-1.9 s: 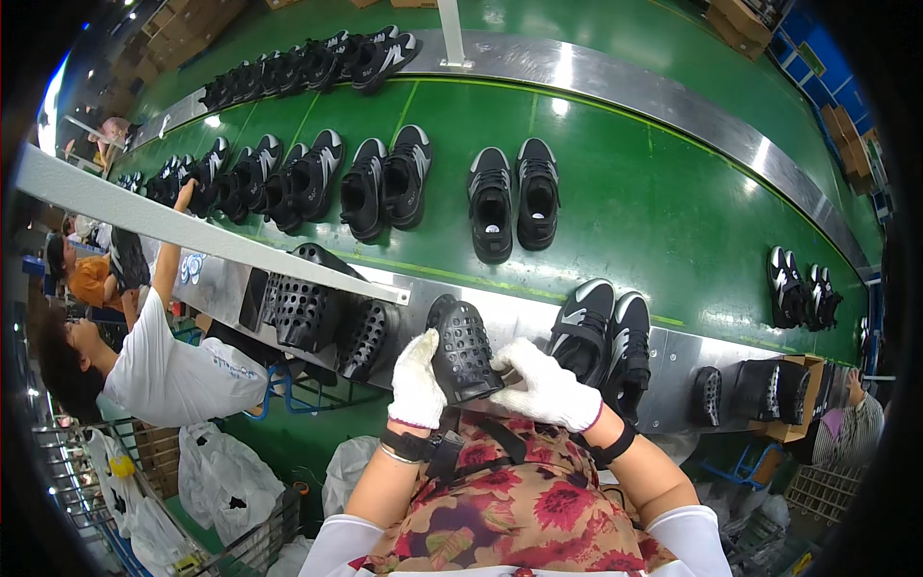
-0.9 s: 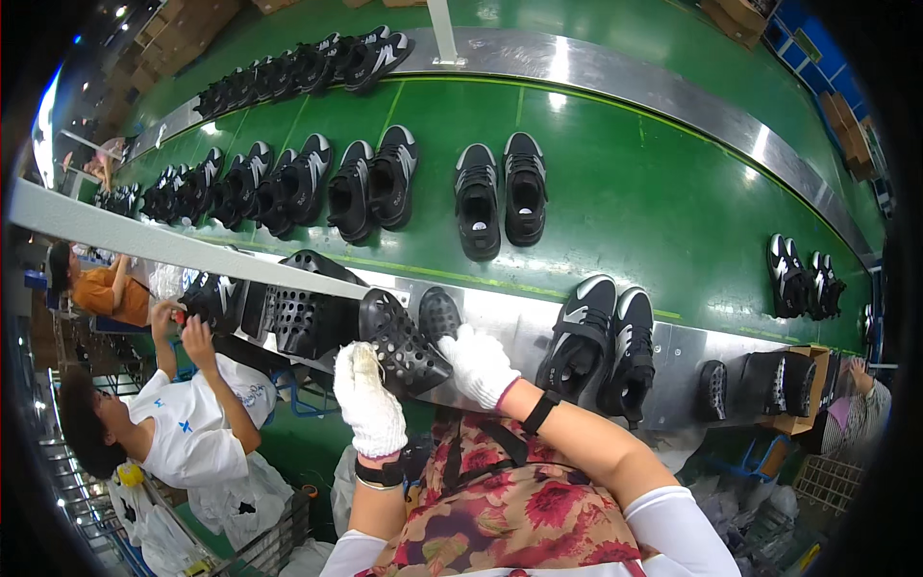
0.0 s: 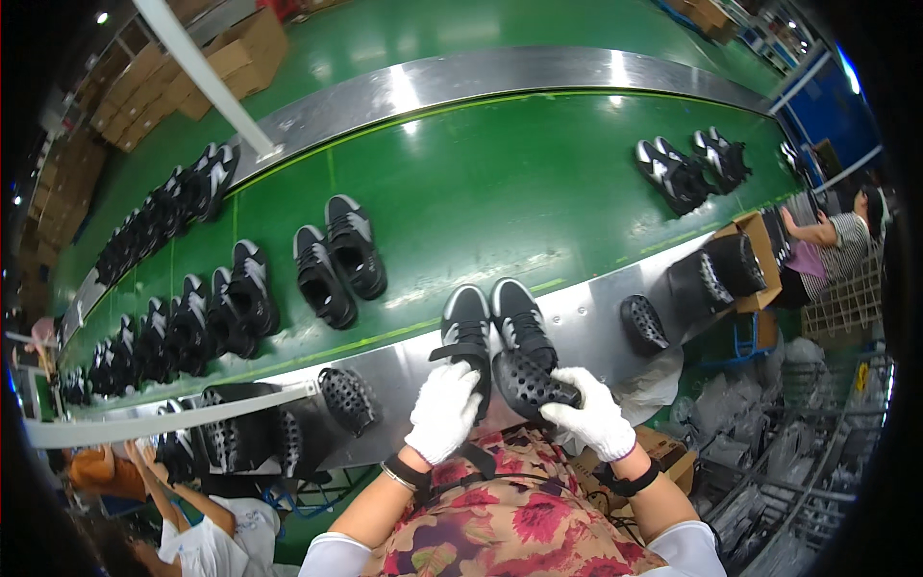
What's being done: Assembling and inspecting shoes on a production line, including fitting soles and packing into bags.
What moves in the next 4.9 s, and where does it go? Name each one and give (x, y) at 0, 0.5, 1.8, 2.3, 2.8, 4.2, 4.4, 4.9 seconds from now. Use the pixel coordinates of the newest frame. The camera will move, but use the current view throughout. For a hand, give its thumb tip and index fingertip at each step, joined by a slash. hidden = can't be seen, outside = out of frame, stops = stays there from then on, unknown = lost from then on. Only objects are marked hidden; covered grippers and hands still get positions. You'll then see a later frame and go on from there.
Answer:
black and grey strap sneaker: (466, 340) (450, 333) (447, 341) (450, 343) (453, 339) (397, 240) stops
black and grey strap sneaker: (522, 326) (522, 326) (522, 326) (522, 326) (526, 334) (439, 223) stops
left hand: (472, 391)/(468, 365) (462, 369)/(466, 351) (423, 374)/(414, 360) (437, 375)/(441, 375) (459, 376)/(438, 355) (418, 519)/(420, 516) (423, 515)/(419, 511) (443, 516)/(424, 515)
right hand: (541, 409)/(554, 373) (476, 388)/(492, 370) (471, 351)/(467, 336) (467, 353)/(465, 338) (533, 406)/(527, 376) (469, 380)/(459, 374) (471, 419)/(464, 408) (451, 440)/(443, 430)

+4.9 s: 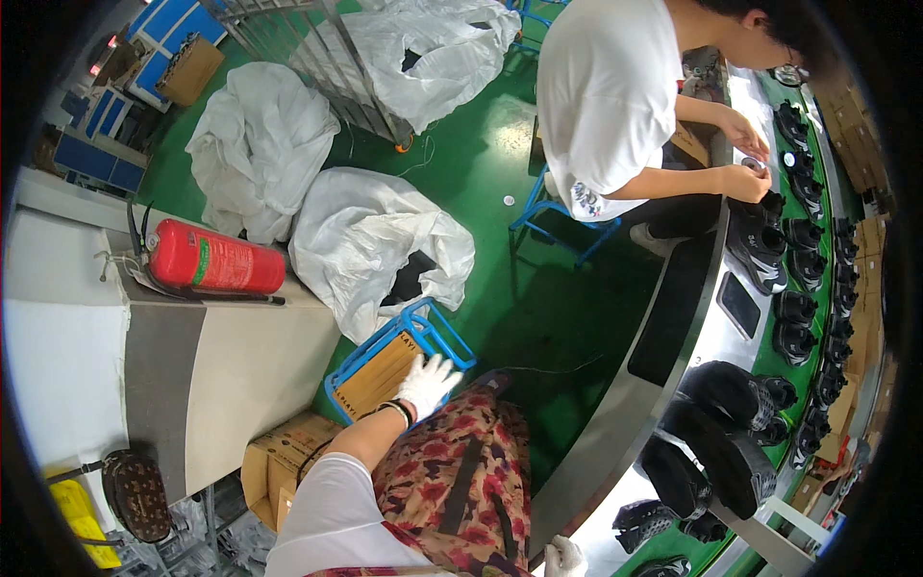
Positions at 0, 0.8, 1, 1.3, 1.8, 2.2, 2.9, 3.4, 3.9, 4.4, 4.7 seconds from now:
blue metal stool with wooden seat: (387, 371) (340, 398) (336, 397) (322, 399) (311, 394) (317, 391) (272, 340) stops
left hand: (440, 396)/(453, 372) (389, 412)/(389, 395) (395, 402)/(393, 385) (391, 403)/(386, 395) (384, 374)/(380, 372) (403, 377)/(403, 386) (370, 254)/(369, 258) (370, 228)/(368, 231) (372, 152)/(367, 155) (367, 96)/(363, 105) (311, 105)/(311, 113)
right hand: (547, 549)/(553, 538) (545, 531)/(555, 520) (544, 515)/(549, 506) (534, 463)/(538, 453) (549, 374)/(551, 362) (561, 289)/(561, 277) (518, 229)/(522, 225) (536, 208)/(540, 201) (548, 193)/(549, 185) (470, 39)/(473, 35) outside

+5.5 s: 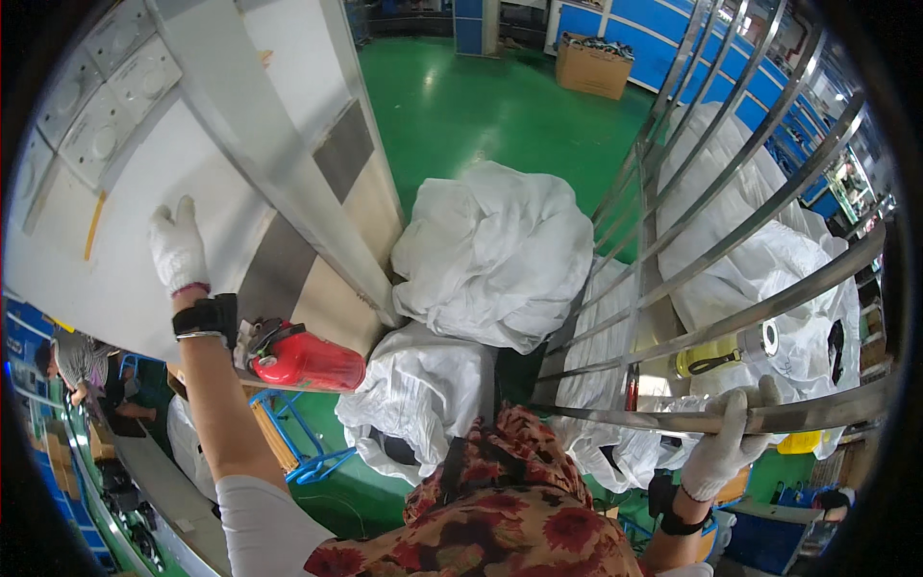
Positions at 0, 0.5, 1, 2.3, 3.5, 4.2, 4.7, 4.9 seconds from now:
large white woven sack: (677, 419) (677, 419) (677, 419) (677, 419) (688, 389) (694, 396) (702, 407) (700, 425)
left hand: (188, 195)/(167, 205) (188, 200)/(160, 206) (185, 205)/(169, 204) (646, 493)/(639, 486) (691, 351)/(692, 339) (668, 376)/(671, 375) (678, 359)/(674, 355) (658, 372)/(658, 365)
right hand: (740, 395)/(765, 374) (733, 395)/(763, 374) (717, 385)/(738, 372) (682, 511)/(685, 509) (643, 452)/(644, 450) (637, 437)/(623, 444) (654, 429)/(658, 421) (646, 465)/(650, 457)

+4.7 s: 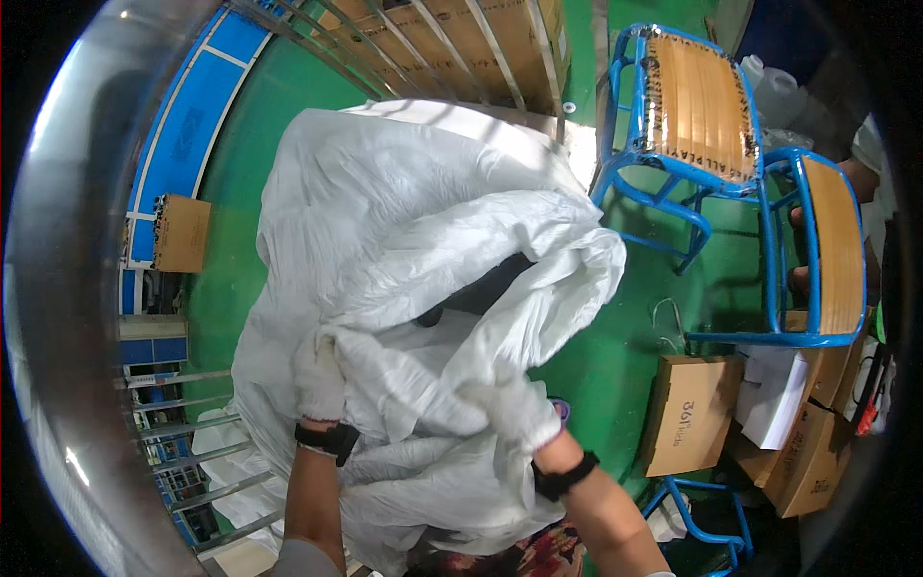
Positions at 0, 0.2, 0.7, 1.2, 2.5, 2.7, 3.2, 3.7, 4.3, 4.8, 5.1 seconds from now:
large white woven sack: (433, 267) (443, 336) (424, 418) (465, 368) (466, 281) (466, 287) (480, 288) (479, 287) (484, 297) stops
tall stack of black shoe inserts: (483, 288) (483, 288) (483, 288) (483, 288) (485, 311) (480, 322) (472, 343) (463, 362) (482, 369) (497, 375) (506, 378)
left hand: (330, 338)/(331, 335) (339, 405)/(335, 392) (410, 429)/(409, 401) (446, 255)/(417, 237) (370, 298)/(350, 283) (368, 314)/(350, 299) (381, 320)/(365, 304) (391, 341)/(377, 326) (379, 369)/(365, 353) (374, 384)/(361, 367) (377, 387)/(364, 371)
right hand: (474, 395)/(467, 372) (530, 467)/(522, 441) (550, 490)/(545, 461) (649, 477)/(662, 449) (489, 298)/(492, 279) (487, 308)/(491, 287) (473, 304)/(476, 294) (460, 316)/(465, 309) (553, 310)/(529, 304) (566, 311)/(538, 299) (514, 328)/(513, 306)

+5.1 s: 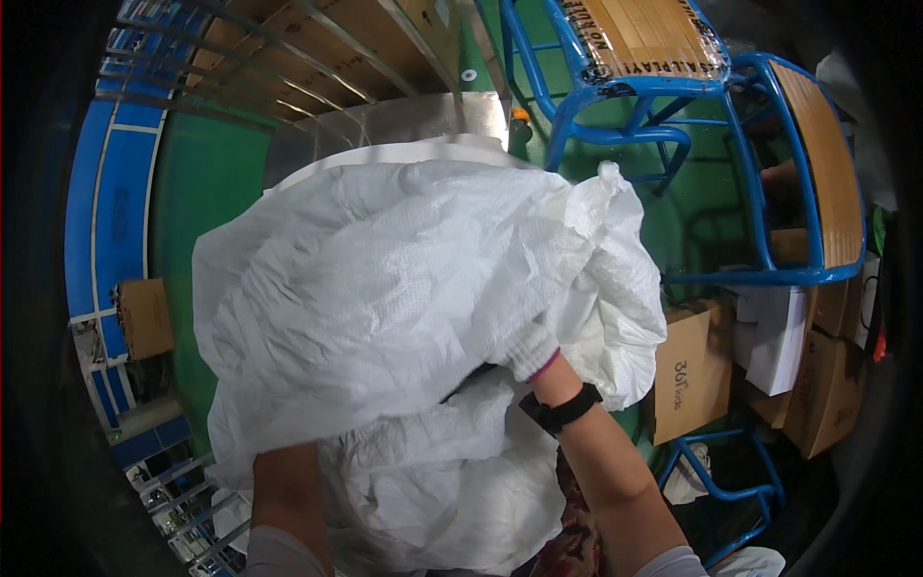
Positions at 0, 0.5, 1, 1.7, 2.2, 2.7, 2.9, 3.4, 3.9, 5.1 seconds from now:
large white woven sack: (418, 310) (412, 313) (380, 338) (421, 495) (421, 495) hidden hidden hidden hidden hidden
tall stack of black shoe inserts: (473, 382) (447, 397) (462, 381) (595, 526) hidden hidden hidden hidden hidden hidden
left hand: (332, 423)/(313, 408) (333, 423)/(313, 408) (325, 440)/(304, 424) (489, 503)/(498, 502) unknown
right hand: (466, 329)/(459, 300) (504, 355)/(502, 328) (487, 361)/(490, 304) outside/(688, 530) unknown

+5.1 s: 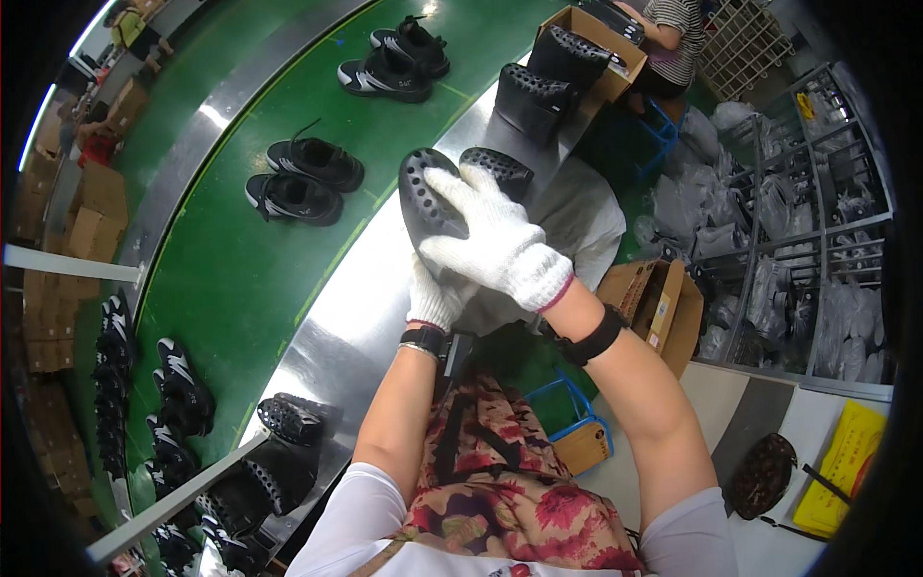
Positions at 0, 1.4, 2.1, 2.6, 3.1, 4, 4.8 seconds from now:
tall stack of black shoe inserts: (434, 206) (484, 184) (455, 208) (455, 208) (455, 208) (451, 195) (442, 209)
short stack of black shoe inserts: (499, 172) hidden (501, 134) (510, 110) (483, 172) (478, 158) (478, 158)
left hand: (416, 251)/(448, 239) (430, 179)/(453, 156) (460, 143)/(482, 130) (478, 128)/(484, 120) (466, 199)/(477, 200) (440, 220)/(445, 220) (406, 414)/(405, 410)
right hand: (437, 247)/(444, 174) (521, 136)/(492, 131) (515, 115)/(514, 113) (518, 122)/(517, 86) (502, 198)/(501, 167) (487, 229)/(470, 192) (428, 353)/(407, 342)

